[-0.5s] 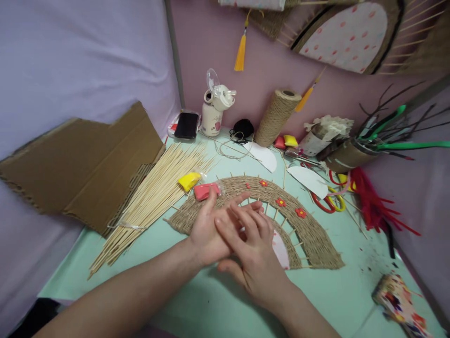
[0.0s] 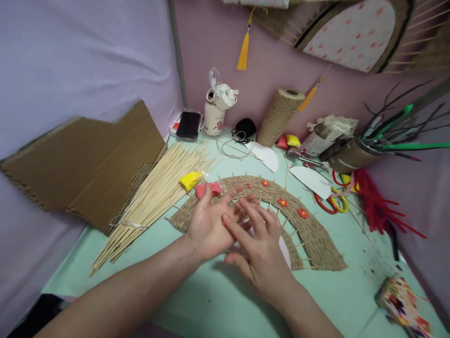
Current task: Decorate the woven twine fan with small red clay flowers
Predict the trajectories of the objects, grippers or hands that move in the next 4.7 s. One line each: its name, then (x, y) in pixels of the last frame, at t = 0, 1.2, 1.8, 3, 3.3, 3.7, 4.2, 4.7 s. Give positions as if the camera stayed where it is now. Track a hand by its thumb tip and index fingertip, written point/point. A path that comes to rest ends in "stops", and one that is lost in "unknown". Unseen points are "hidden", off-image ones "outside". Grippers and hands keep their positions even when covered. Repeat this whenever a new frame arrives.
left hand: (211, 181)/(241, 185) (250, 212)/(257, 217) stops
right hand: (225, 261)/(222, 219) (250, 179)/(247, 180) (245, 180)/(242, 182) (252, 186)/(241, 182) (253, 185)/(244, 182) (255, 185)/(244, 180) (251, 187)/(243, 184) (252, 188)/(243, 185)

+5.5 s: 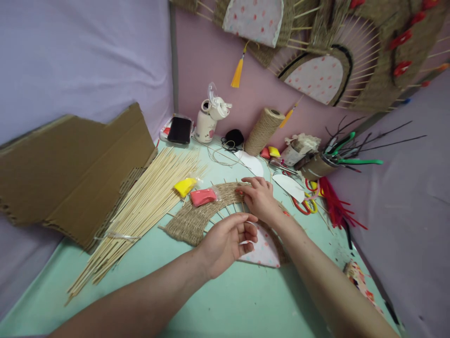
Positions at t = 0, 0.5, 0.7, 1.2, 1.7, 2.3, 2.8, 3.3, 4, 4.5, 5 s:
red clay in clear plastic packet: (203, 197) (203, 197) (203, 197) (203, 197) (209, 195) (241, 215) (240, 217) (240, 219) (218, 204) (206, 203) (206, 203)
tiny red clay petal: hidden hidden hidden hidden hidden hidden hidden hidden (261, 213) (252, 220) (249, 221)
left hand: (247, 215)/(255, 220) (247, 214)/(255, 219) (247, 214)/(255, 219) (243, 208)/(250, 213) (210, 199)/(209, 192) (242, 216)/(250, 209) (245, 215)/(251, 212) (246, 219)/(252, 214) (240, 210)/(238, 200) (254, 215)/(248, 220) (255, 214)/(247, 224)
right hand: (247, 193)/(236, 189) (254, 201)/(241, 192) (254, 202)/(241, 191) (255, 198)/(245, 190) (265, 213)/(255, 204) (263, 221)/(257, 217) (255, 222)/(250, 222) (250, 223)/(248, 225) (263, 214)/(260, 216) (257, 223)/(251, 212) (265, 219)/(259, 214)

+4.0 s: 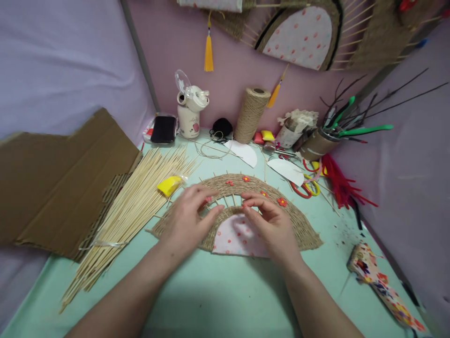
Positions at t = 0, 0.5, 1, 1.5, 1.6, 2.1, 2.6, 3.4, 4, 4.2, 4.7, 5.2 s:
red clay in clear plastic packet: (205, 200) (192, 201) stops
tiny red clay petal: (243, 206) (233, 214) (230, 216) (231, 211) (230, 212) (225, 209) (216, 221) hidden hidden (211, 232) (206, 219) hidden
left hand: (222, 205)/(221, 195) (234, 209)/(231, 215) (234, 208)/(229, 219) (235, 215)/(233, 204) (234, 213)/(232, 205) (225, 212)/(228, 200) (202, 189)/(225, 189) (195, 185)/(226, 184) (193, 185)/(223, 184) stops
right hand: (245, 207)/(243, 209) (240, 217)/(230, 206) (248, 211)/(240, 207) (247, 212)/(238, 207) (248, 212)/(239, 207) (247, 212)/(238, 209) (235, 226)/(225, 211) (208, 250)/(201, 221) (214, 247)/(204, 220) (208, 248)/(203, 217) (213, 248)/(206, 218) (208, 251)/(202, 221)

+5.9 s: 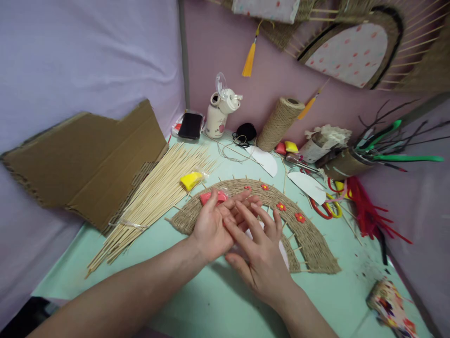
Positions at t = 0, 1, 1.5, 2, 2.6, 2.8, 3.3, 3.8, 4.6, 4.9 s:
tiny red clay petal: hidden hidden hidden (230, 223) (261, 213) (258, 191) hidden hidden hidden (250, 189)
left hand: (218, 188)/(248, 191) (213, 183)/(245, 186) (217, 184)/(249, 190) (212, 182)/(244, 185) (231, 194)/(253, 206) (250, 210)/(262, 225) (258, 219)/(267, 234) stops
right hand: (226, 251)/(223, 218) (227, 255)/(225, 222) (224, 257)/(225, 218) (235, 241)/(228, 222) (264, 215)/(260, 210) (260, 191)/(256, 191) (248, 188)/(245, 189) (247, 189)/(244, 189) (253, 192)/(246, 189) (253, 185)/(251, 188)

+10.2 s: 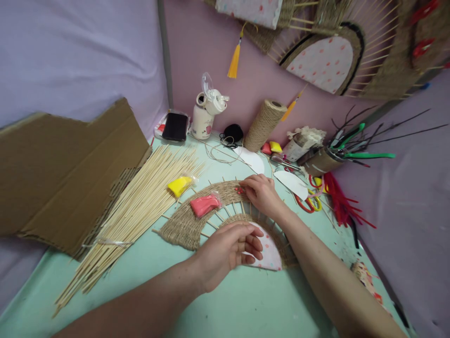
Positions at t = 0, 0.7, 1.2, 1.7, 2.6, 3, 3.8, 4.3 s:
left hand: (255, 225)/(261, 234) (255, 225)/(261, 234) (254, 225)/(260, 233) (254, 225)/(260, 233) (254, 225)/(261, 233) (255, 224)/(260, 233) (219, 201)/(216, 187) (215, 204)/(213, 193)
right hand: (247, 186)/(238, 185) (243, 186)/(234, 188) (242, 189)/(235, 191) (243, 189)/(236, 189) (249, 197)/(237, 191) (248, 197)/(237, 192) (270, 200)/(257, 191) (255, 205)/(245, 190)

